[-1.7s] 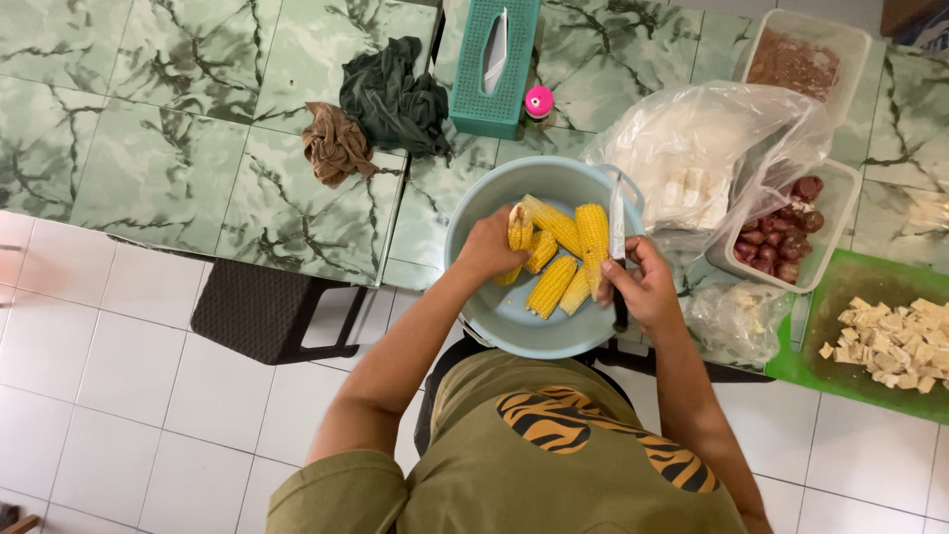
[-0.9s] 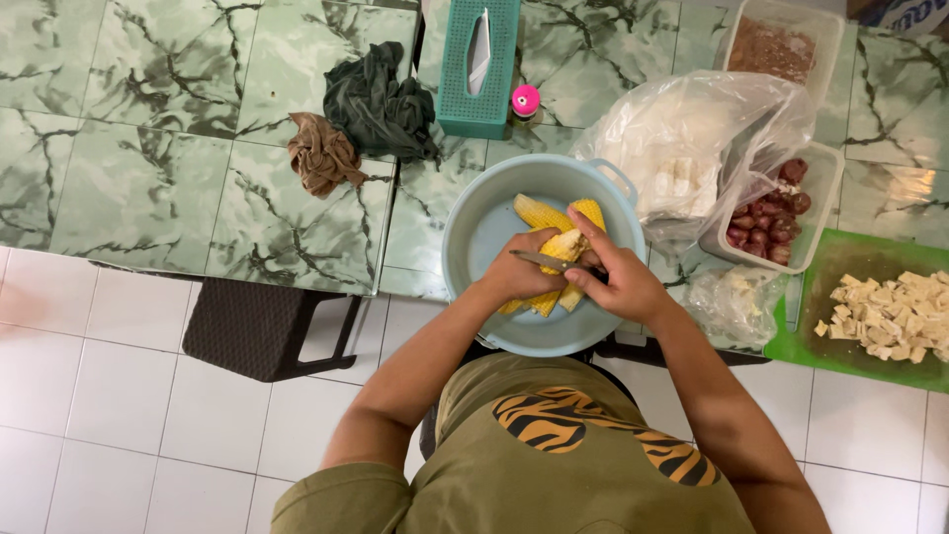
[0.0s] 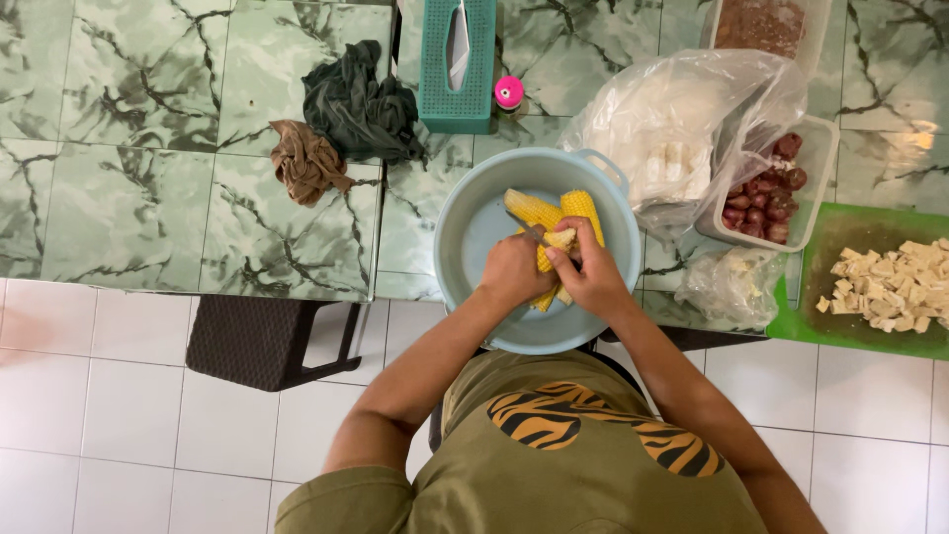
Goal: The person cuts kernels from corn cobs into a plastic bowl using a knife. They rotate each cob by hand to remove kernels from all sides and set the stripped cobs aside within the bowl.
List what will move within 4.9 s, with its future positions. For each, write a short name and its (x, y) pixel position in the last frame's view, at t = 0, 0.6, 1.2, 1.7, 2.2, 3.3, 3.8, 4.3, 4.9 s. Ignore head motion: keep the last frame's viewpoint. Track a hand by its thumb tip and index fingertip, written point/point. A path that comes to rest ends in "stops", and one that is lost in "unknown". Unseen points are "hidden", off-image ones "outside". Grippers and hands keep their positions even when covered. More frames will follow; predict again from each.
black-handled knife: (546, 242) (558, 240) (568, 238) (568, 250) stops
whole yellow corn cob: (546, 258) (547, 259) (524, 243) (538, 266) (543, 264) (520, 275) stops
pale corn stalk stub: (564, 237) (568, 240) (544, 217) (567, 243) (573, 250) (762, 279) (767, 283) (757, 284) (757, 284)
small clear plastic bag: (731, 286) (731, 286) (731, 286) (731, 286) (731, 286) (731, 286) (740, 289) (732, 293) (754, 285)
left hand: (555, 265)/(542, 233) (549, 278)/(543, 242) (537, 260)/(523, 232) (549, 289)/(546, 257) (555, 285)/(558, 250) (687, 264)/(705, 253) (740, 283)/(734, 267) (712, 274)/(734, 265) (761, 283)/(751, 277)
right hand: (551, 254)/(560, 230) (552, 251)/(555, 238) (573, 249)/(577, 236) (544, 239)/(546, 254) (565, 229)/(568, 251) (779, 266)/(754, 284) (775, 297)/(778, 283) (793, 301)/(793, 290) (787, 285)/(794, 286)

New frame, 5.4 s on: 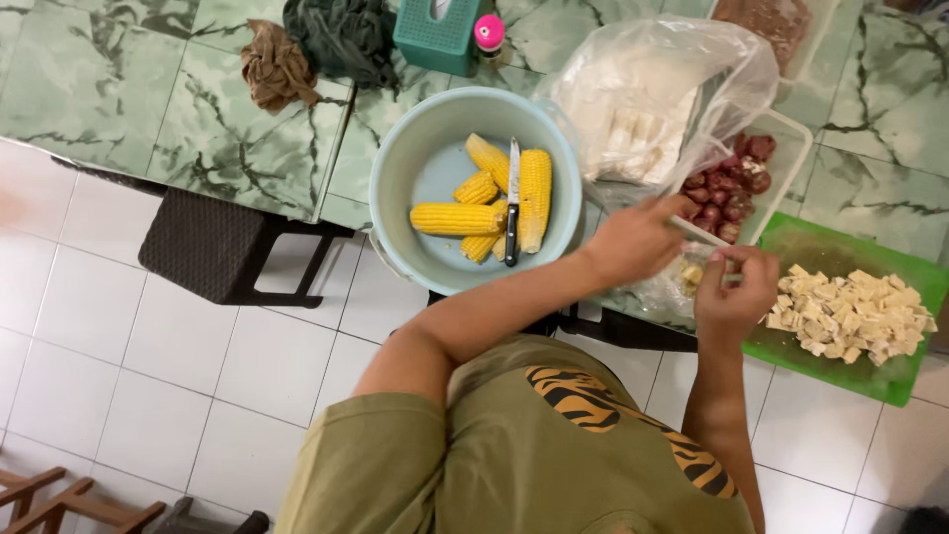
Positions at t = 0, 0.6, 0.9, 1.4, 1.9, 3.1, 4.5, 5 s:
left hand: (684, 249)/(671, 246) (480, 195)/(461, 186) (483, 190)/(470, 191) (452, 157)/(443, 167) (438, 142)/(427, 159) (457, 143)/(463, 167) (466, 136)/(489, 170) (478, 134)/(511, 171)
right hand: (717, 254)/(723, 252) (506, 203)/(506, 195) (507, 191)/(507, 185) (486, 173)/(479, 170) (491, 171)/(493, 171) (442, 168)/(453, 146) (471, 150)/(471, 142) (489, 154)/(489, 150)

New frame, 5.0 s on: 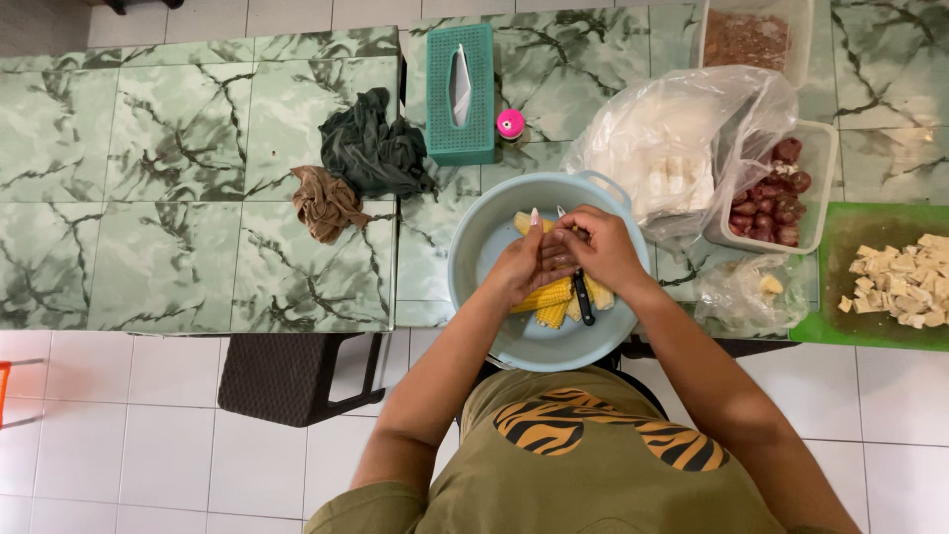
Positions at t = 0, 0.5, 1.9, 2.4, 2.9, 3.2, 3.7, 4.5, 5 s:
black-handled knife: (580, 283) (580, 283) (580, 283) (580, 283) (580, 283) (580, 283) (577, 258) (562, 275) (566, 263)
whole yellow corn cob: (544, 295) (544, 295) (544, 295) (544, 295) (544, 295) (544, 295) (541, 286) (516, 253) (495, 244)
small clear plastic bag: (753, 292) (753, 292) (774, 297) (774, 296) (755, 291) stops
left hand: (534, 216)/(571, 239) (578, 216)/(606, 228) (767, 293)/(781, 284) (723, 291)/(765, 264) (758, 285)/(743, 283) (572, 240)/(568, 241) (523, 285)/(518, 269) (518, 288)/(502, 243) (497, 272)/(483, 233)
right hand: (559, 234)/(558, 231) (643, 233)/(644, 228) (801, 299)/(808, 292) (835, 302)/(836, 296) (790, 292)/(801, 290) (675, 294)/(676, 285) (577, 303)/(576, 289) (569, 305)/(579, 281) (582, 286)/(589, 269)

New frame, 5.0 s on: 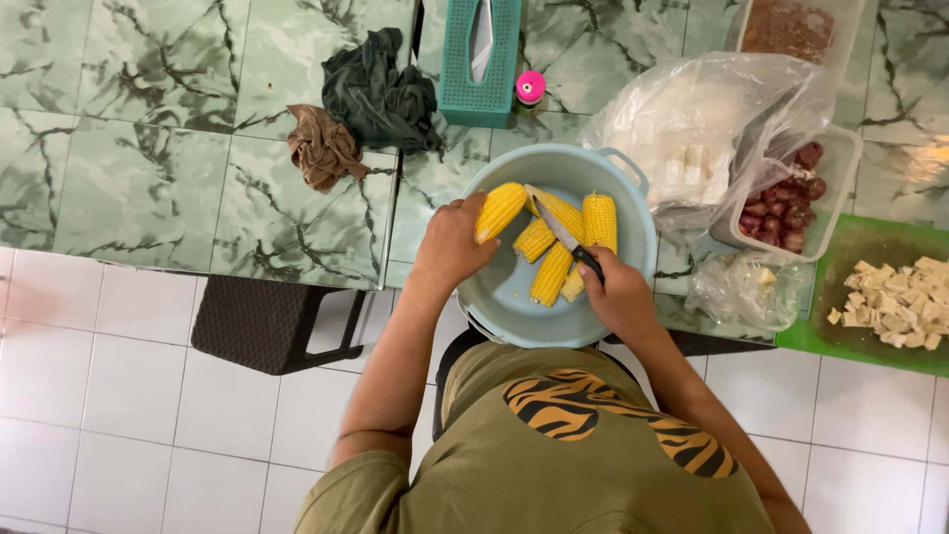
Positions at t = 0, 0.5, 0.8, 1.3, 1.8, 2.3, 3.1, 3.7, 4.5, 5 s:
black-handled knife: (568, 242) (550, 242) (541, 246) (573, 202) (579, 219) (578, 213) (565, 228) (584, 229) stops
whole yellow corn cob: (498, 212) (497, 237) (500, 228) (518, 241) (537, 259) (534, 257) (537, 265) (540, 265) (549, 272) (553, 271)
left hand: (496, 242)/(487, 199) (495, 257)/(495, 220) (511, 246)/(491, 204) (502, 215)/(516, 192) (524, 199)/(554, 216) (529, 190)/(554, 219) (530, 196)/(556, 221) (544, 200)/(567, 231) (549, 193)/(583, 235) (547, 194)/(578, 231)
right hand: (581, 267)/(590, 250) (566, 270)/(566, 248) (557, 275)/(559, 253) (579, 239)/(579, 224) (552, 240)/(565, 206) (569, 241)/(572, 203) (581, 248)/(569, 215) (596, 251)/(580, 218) stops

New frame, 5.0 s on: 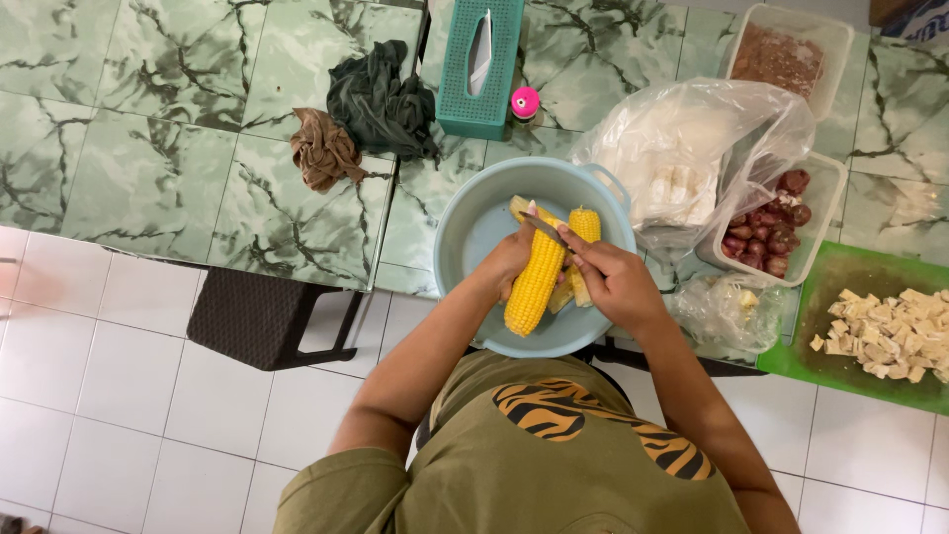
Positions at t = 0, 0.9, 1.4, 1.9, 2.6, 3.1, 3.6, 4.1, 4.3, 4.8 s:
black-handled knife: (559, 237) (572, 235) (690, 244) (784, 323) (744, 298) (629, 301) (592, 284) (605, 250) (659, 227) (770, 311)
whole yellow corn cob: (535, 280) (538, 275) (572, 276) (653, 299) (665, 289) (603, 276) (578, 268) (572, 256) (583, 257) (660, 285)
left hand: (531, 205)/(562, 243) (539, 212)/(564, 238) (583, 219)/(600, 251) (680, 237)/(691, 283) (683, 324)/(704, 282) (597, 310)/(632, 283) (572, 303)/(599, 275) (597, 276)/(598, 238) (605, 277)/(605, 244) (692, 293)/(694, 265)
right hand: (578, 263)/(563, 231) (587, 257)/(576, 229) (697, 264)/(693, 236) (765, 320)/(768, 311) (753, 312)/(759, 279) (647, 322)/(635, 279) (605, 302)/(599, 279) (614, 254)/(609, 237) (667, 253)/(660, 231) (766, 317)/(750, 328)

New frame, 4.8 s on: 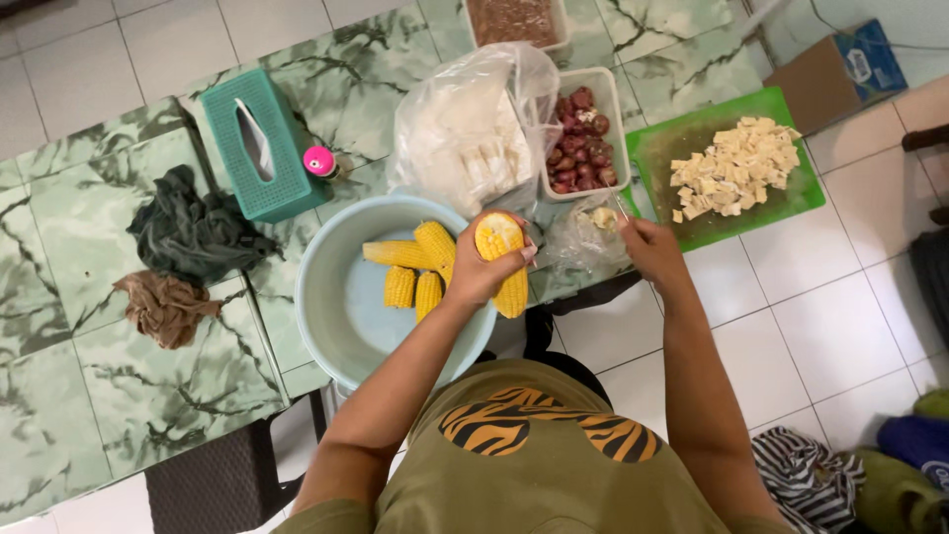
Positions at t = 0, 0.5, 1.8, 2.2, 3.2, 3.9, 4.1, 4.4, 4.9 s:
whole yellow corn cob: (504, 260) (557, 264) (588, 274) stops
left hand: (531, 251)/(521, 227) (536, 205)/(576, 221) (573, 218)/(595, 234) (586, 221)/(575, 237) (578, 219)/(582, 229) (582, 213)/(595, 236) (580, 214)/(591, 231) (585, 212)/(596, 232) (588, 213)/(599, 239)
right hand: (623, 223)/(620, 237) (616, 230)/(625, 216) (619, 235)/(623, 229) (616, 239)/(628, 236) (620, 238)/(625, 232) (627, 236)/(631, 228) (625, 238)/(628, 230) (621, 241)/(630, 228) (628, 224)/(636, 216)

